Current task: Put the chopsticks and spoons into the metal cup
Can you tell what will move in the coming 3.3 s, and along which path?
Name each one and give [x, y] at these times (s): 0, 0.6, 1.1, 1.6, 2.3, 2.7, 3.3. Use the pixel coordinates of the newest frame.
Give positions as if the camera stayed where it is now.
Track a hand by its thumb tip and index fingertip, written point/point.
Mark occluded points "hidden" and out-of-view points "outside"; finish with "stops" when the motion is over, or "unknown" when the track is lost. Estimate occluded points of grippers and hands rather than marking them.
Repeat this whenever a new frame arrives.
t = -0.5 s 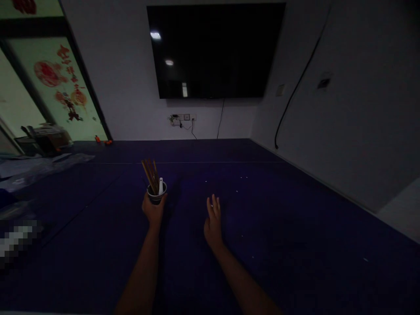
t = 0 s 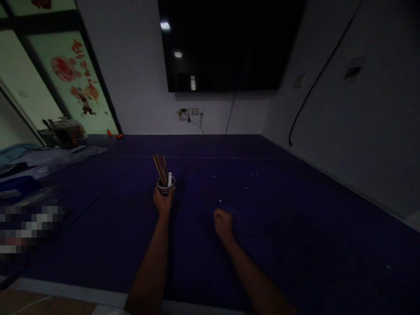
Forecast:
metal cup: [166, 186] [164, 187] [166, 190] [168, 196] stops
right hand: [217, 218]/[216, 223] [219, 215]/[219, 219] [214, 213]/[213, 217] [213, 212]/[210, 216] [210, 213]/[206, 217] stops

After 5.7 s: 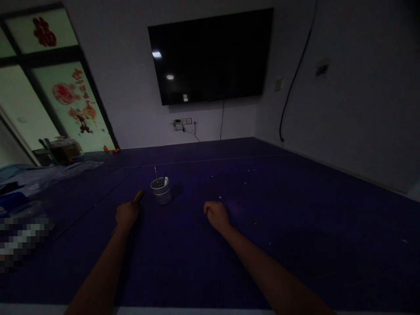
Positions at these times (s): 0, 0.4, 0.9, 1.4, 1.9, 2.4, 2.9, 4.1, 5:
white and metal spoons: [165, 183] [165, 183] [165, 183] [165, 183] [164, 180] [164, 183] [163, 181] [143, 208] [146, 206]
left hand: [138, 206]/[136, 206] [135, 209]/[137, 206] [138, 207]/[137, 206] [164, 180]/[148, 169] [168, 180]/[165, 179] [167, 180]/[164, 184] [165, 178]/[162, 183] [150, 194]/[149, 196] [150, 180]/[148, 190]

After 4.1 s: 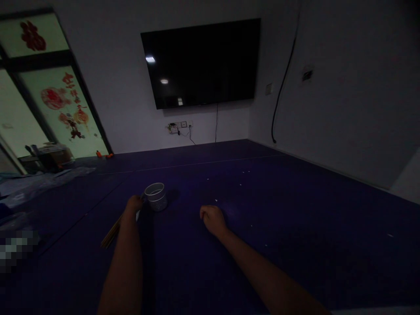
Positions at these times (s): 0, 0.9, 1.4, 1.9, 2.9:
left hand: [145, 200]/[144, 202] [144, 186]/[143, 196] [150, 188]/[151, 187] [147, 188]/[149, 183] [131, 198]/[129, 196]
right hand: [206, 216]/[200, 220] [206, 216]/[200, 220] [206, 216]/[199, 220] [206, 216]/[200, 220] [241, 201]/[233, 203]

